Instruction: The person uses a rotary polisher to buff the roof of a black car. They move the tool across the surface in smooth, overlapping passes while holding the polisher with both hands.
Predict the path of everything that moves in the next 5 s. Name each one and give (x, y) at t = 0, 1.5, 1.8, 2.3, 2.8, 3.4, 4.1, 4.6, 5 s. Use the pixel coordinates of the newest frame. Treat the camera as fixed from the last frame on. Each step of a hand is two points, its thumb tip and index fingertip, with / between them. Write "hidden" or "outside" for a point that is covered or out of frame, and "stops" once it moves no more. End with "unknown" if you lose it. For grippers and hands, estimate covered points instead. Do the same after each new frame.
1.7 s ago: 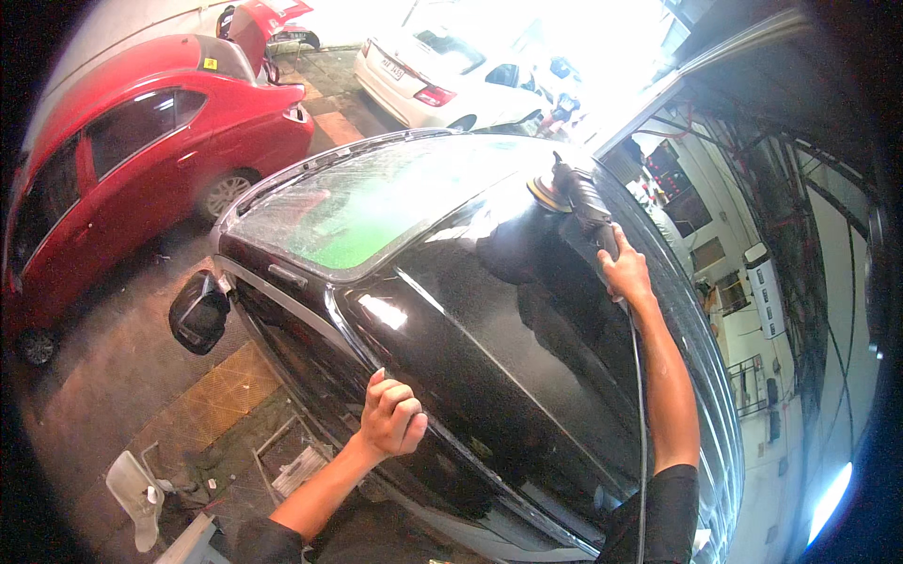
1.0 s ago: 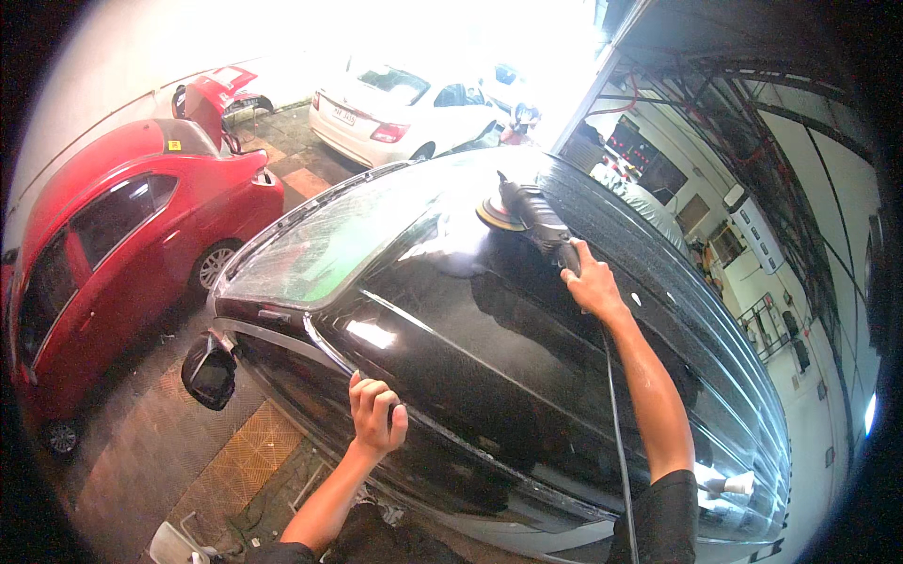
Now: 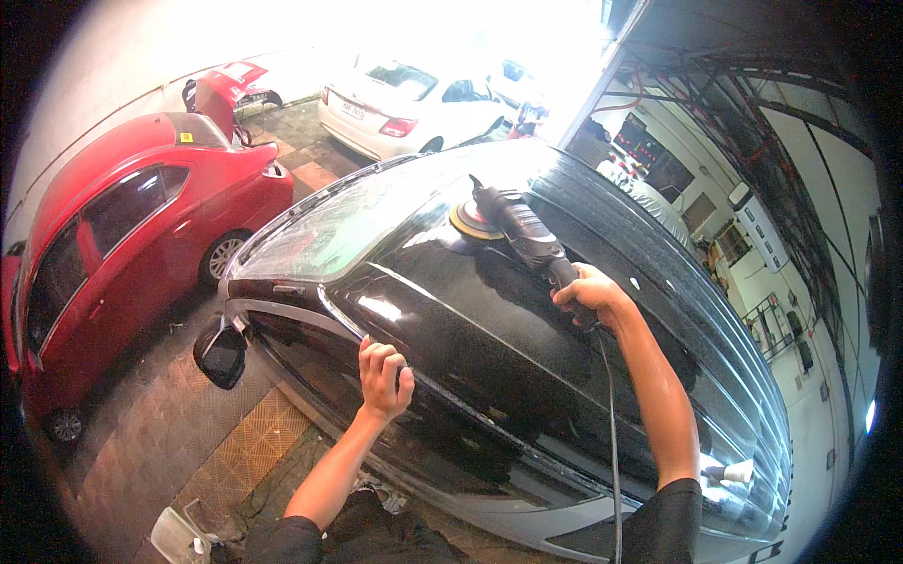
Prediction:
right hand: (557, 298)/(560, 282) (564, 279)/(572, 291) (559, 277)/(568, 294) (559, 274)/(568, 286) (559, 278)/(572, 247) (559, 297)/(566, 242) (571, 311)/(569, 241) (590, 304)/(574, 239) (586, 309)/(573, 243)

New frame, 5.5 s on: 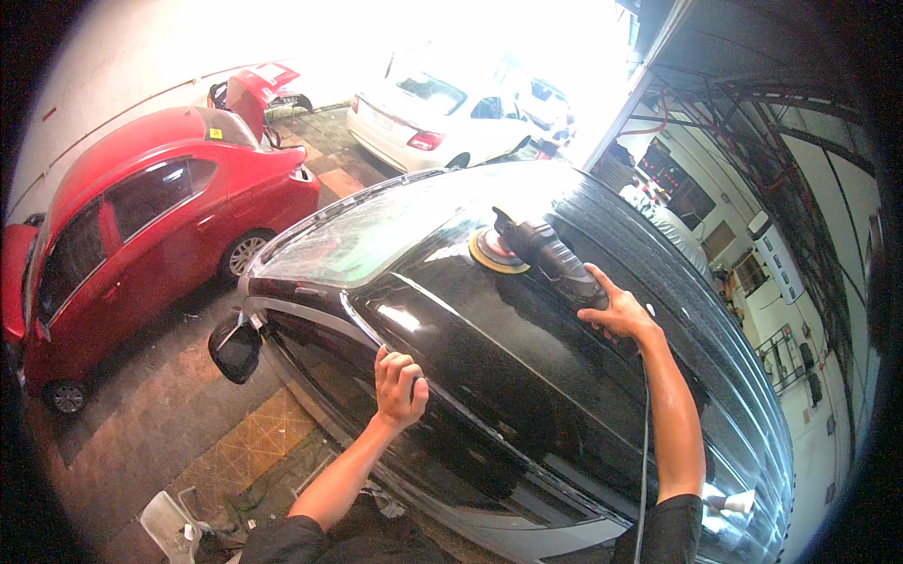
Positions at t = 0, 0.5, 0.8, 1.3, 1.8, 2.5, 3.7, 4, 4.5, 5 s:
black rotary polisher with yellow pad: (545, 254) (543, 253) (545, 251) (546, 250) (545, 250) (544, 249) (542, 249) (543, 251) (529, 234) (527, 231)
right hand: (583, 318)/(591, 264) (593, 316)/(590, 261) (597, 313)/(591, 258) (598, 312)/(592, 257) (596, 313)/(592, 256) (601, 308)/(591, 252) (598, 309)/(589, 251) (597, 309)/(590, 253) (571, 293)/(571, 234) (562, 289)/(569, 232)

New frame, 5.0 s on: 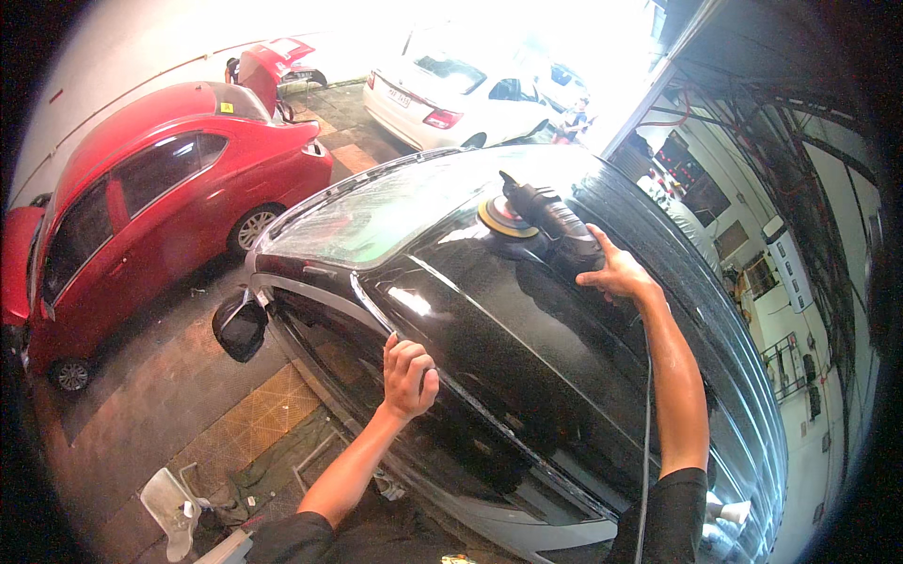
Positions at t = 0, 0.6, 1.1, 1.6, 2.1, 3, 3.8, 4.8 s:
black rotary polisher with yellow pad: (550, 219) (575, 235) (558, 233) (543, 224) (535, 216) (512, 208) (546, 182) (560, 165)
left hand: (434, 369)/(430, 362) (433, 368)/(428, 361) (435, 368)/(430, 361) (433, 367)/(429, 360) (435, 368)/(430, 361) (438, 369)/(435, 362) (437, 396)/(436, 392) (436, 415)/(433, 413)
right hand: (584, 282)/(594, 223) (601, 302)/(616, 244) (597, 270)/(599, 241) (590, 247)/(583, 229) (569, 263)/(574, 218) (554, 258)/(555, 205) (572, 219)/(576, 177) (571, 167)/(589, 169)

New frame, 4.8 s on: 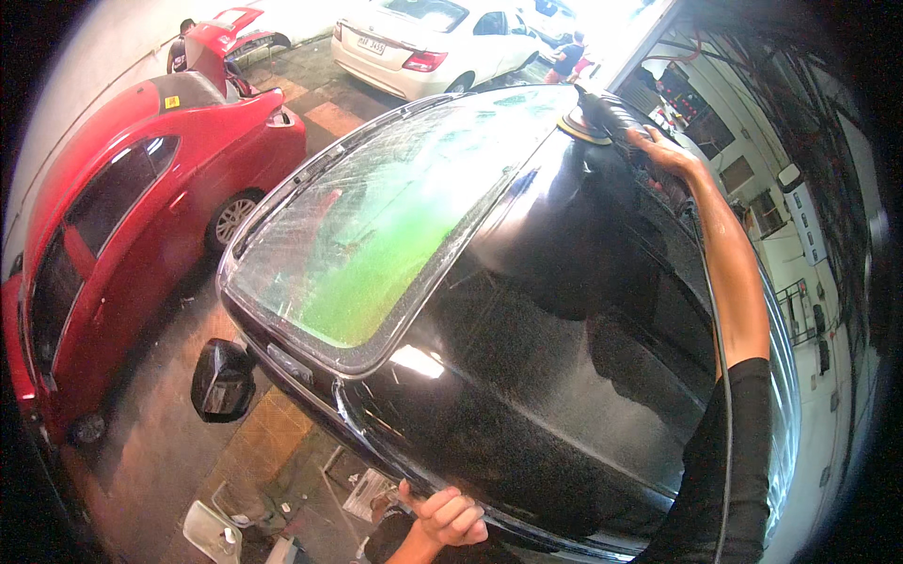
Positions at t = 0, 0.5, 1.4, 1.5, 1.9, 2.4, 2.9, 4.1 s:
black rotary polisher with yellow pad: (611, 124) (634, 149) (671, 201) (672, 186) (652, 147) (645, 135) (623, 117) (665, 149)
left hand: (483, 519)/(478, 516) (480, 506)/(476, 499) (463, 496)/(460, 489) (466, 501)/(463, 493) (466, 517)/(459, 511) (468, 523)/(462, 516) (470, 523)/(469, 513) (465, 517)/(460, 508)
right hand: (631, 131)/(647, 130) (672, 169)/(670, 157) (699, 228)/(698, 213) (696, 208)/(698, 197) (669, 155)/(670, 150) (663, 137)/(659, 142) (635, 115)/(635, 120) (687, 157)/(685, 167)

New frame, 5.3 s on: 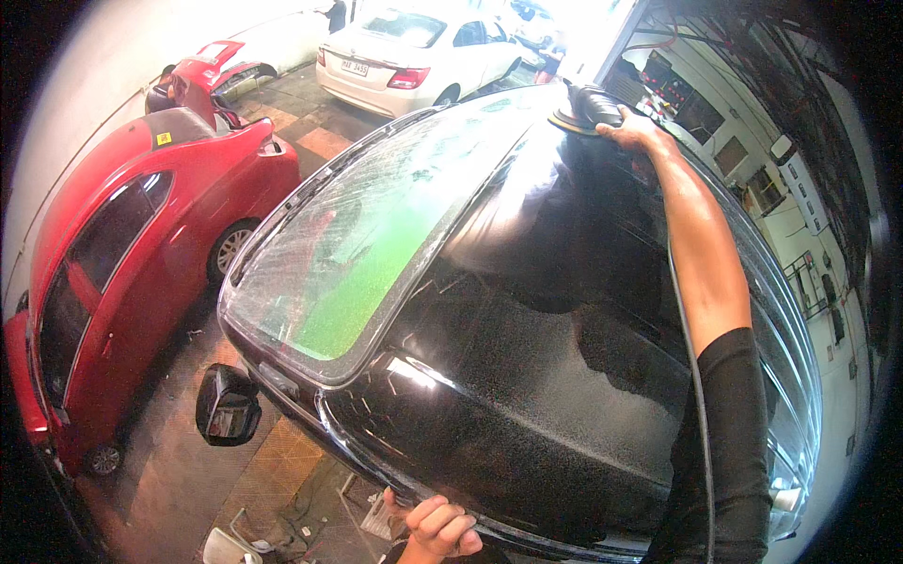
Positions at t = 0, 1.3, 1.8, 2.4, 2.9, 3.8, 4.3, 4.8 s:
black rotary polisher with yellow pad: (595, 110) (596, 122) (618, 133) (623, 115) (583, 110) (575, 113) (582, 106) (588, 106)
left hand: (479, 524)/(476, 515) (468, 518)/(465, 511) (477, 516)/(473, 503) (476, 526)/(468, 515) (470, 524)/(464, 513) (468, 520)/(463, 508) (473, 524)/(467, 513) (466, 532)/(457, 520)
right hand: (599, 128)/(619, 99) (601, 147)/(619, 112) (623, 159)/(642, 126) (627, 140)/(649, 113) (587, 133)/(605, 104) (592, 156)/(603, 105) (614, 149)/(606, 100) (610, 146)/(611, 99)

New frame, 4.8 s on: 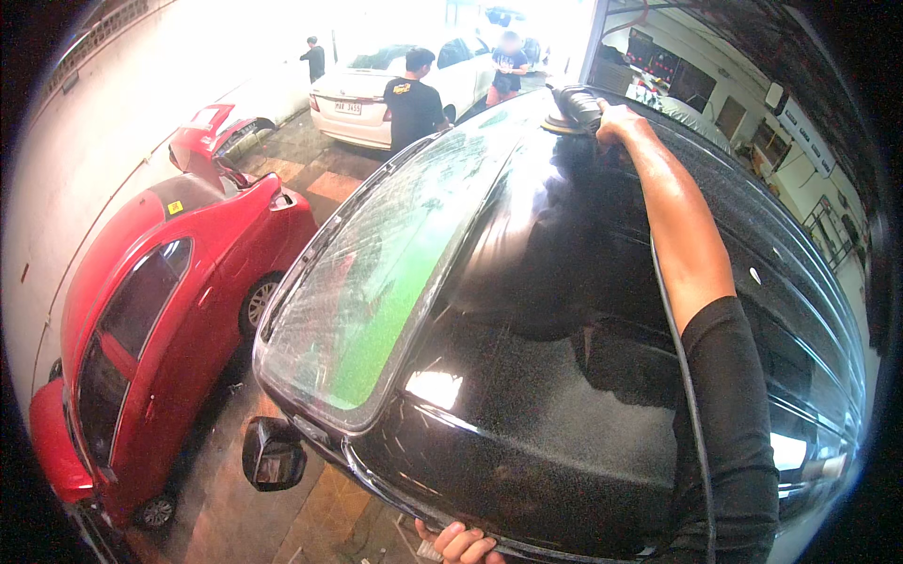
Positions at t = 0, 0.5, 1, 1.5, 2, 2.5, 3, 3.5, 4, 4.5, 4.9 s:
black rotary polisher with yellow pad: (580, 110) (601, 119) (601, 127) (594, 118) (605, 110) (582, 110) (575, 124) (586, 115) (606, 113) (630, 139) (636, 160)
left hand: (498, 551)/(491, 540) (499, 547)/(491, 537) (492, 545)/(486, 535) (506, 546)/(494, 535) (504, 553)/(498, 539) (505, 549)/(496, 531) (512, 543)/(489, 521) (534, 553)/(461, 513) (519, 551)/(465, 518) (509, 547)/(455, 511) (515, 544)/(459, 511)
right hand: (609, 146)/(601, 97) (634, 157)/(623, 102) (634, 173)/(625, 111) (627, 163)/(616, 105) (626, 151)/(623, 98) (608, 153)/(598, 96) (617, 168)/(600, 113) (617, 161)/(611, 108) (633, 153)/(623, 100) (683, 187)/(656, 127) (698, 212)/(669, 148)

